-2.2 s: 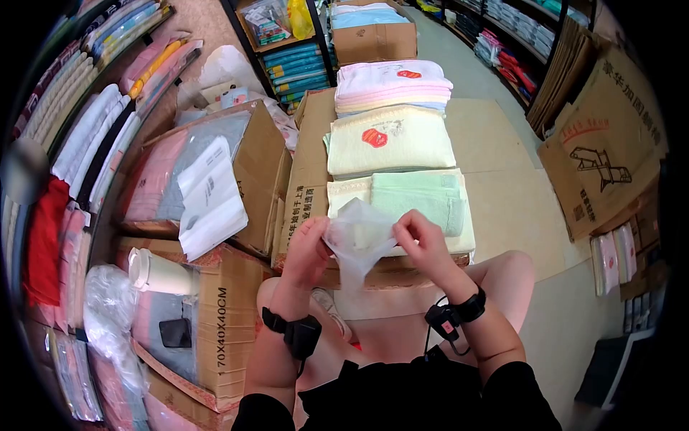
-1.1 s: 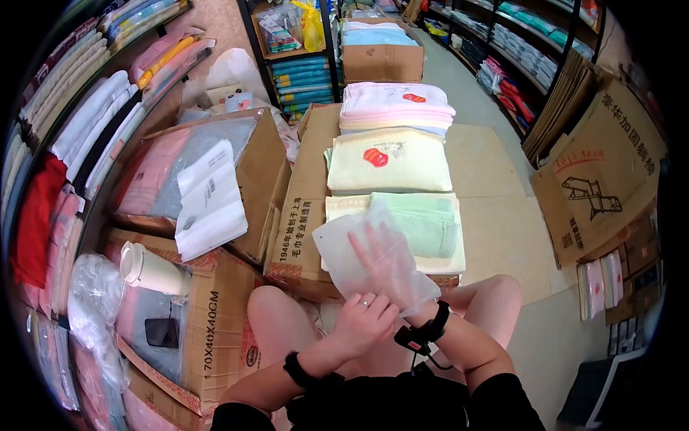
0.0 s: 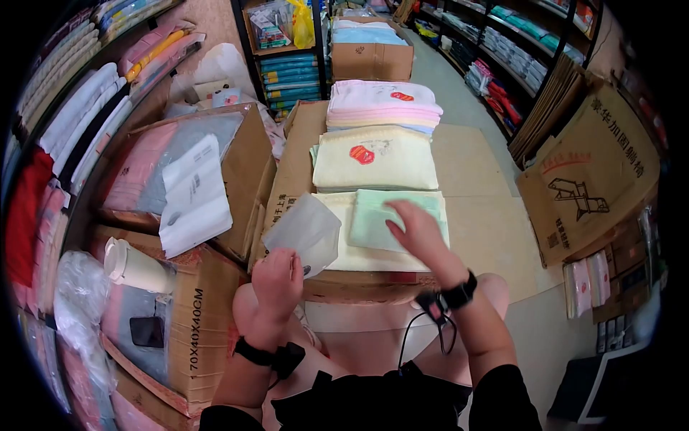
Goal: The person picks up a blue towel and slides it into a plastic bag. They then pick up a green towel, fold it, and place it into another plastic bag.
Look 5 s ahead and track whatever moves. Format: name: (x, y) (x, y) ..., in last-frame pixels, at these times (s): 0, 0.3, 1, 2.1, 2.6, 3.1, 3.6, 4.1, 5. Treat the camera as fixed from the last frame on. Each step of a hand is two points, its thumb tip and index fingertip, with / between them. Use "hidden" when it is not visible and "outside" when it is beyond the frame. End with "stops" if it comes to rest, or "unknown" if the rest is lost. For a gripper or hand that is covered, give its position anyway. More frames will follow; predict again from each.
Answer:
translucent plastic bag: (305, 234) (309, 237) (311, 236) (341, 214) (339, 213) (314, 230) (344, 196) (341, 219) (336, 226)
light green towel: (390, 220) (390, 220) (379, 210) (416, 231) (384, 296) (364, 277) (391, 283) (377, 272) (367, 262)
left hand: (297, 258)/(295, 257) (301, 264)/(298, 262) (312, 267)/(308, 265) (323, 227)/(320, 224) (361, 236)/(361, 233) (353, 233)/(354, 228) (350, 223)/(351, 218) (369, 249)/(369, 247) (349, 258)/(348, 257)
right hand: (390, 221)/(388, 201) (394, 224)/(394, 187) (394, 220)/(386, 195) (414, 217)/(415, 187) (409, 273)/(403, 227) (399, 275)/(382, 242) (443, 279)/(433, 234) (402, 276)/(396, 238) (390, 270)/(397, 244)

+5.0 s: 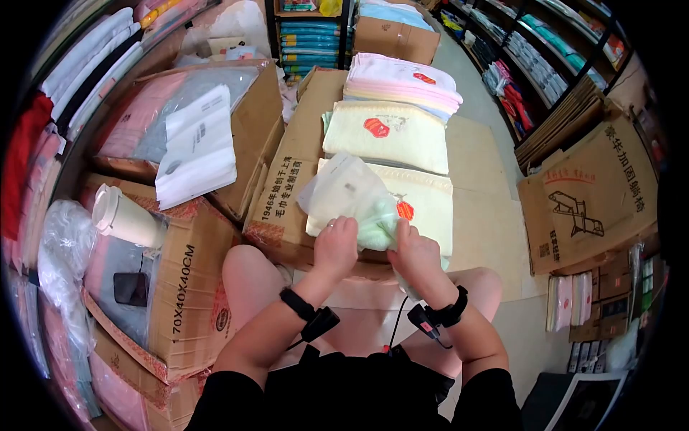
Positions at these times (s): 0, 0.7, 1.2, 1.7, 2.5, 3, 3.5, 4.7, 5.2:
translucent plastic bag: (344, 194) (364, 167) (377, 189) (358, 195) (351, 189) (357, 182) (355, 180) (386, 187) (383, 204)
light green towel: (390, 232) (399, 242) (400, 243) (400, 235) (378, 219) (378, 221) (375, 217) (398, 208) (397, 212)
left hand: (353, 230)/(352, 228) (389, 238)/(384, 228) (358, 230)/(353, 226) (385, 259)/(379, 260) (368, 229)/(362, 226) (365, 233)/(356, 231) (379, 206)/(372, 190) (380, 243)/(368, 238) (396, 266)/(389, 266)
right hand: (393, 248)/(403, 222) (394, 237)/(406, 196) (403, 232)/(401, 208) (399, 220)/(419, 197) (397, 242)/(414, 198) (380, 271)/(417, 226) (383, 263)/(394, 232) (424, 239)/(422, 226) (422, 236)/(421, 226)

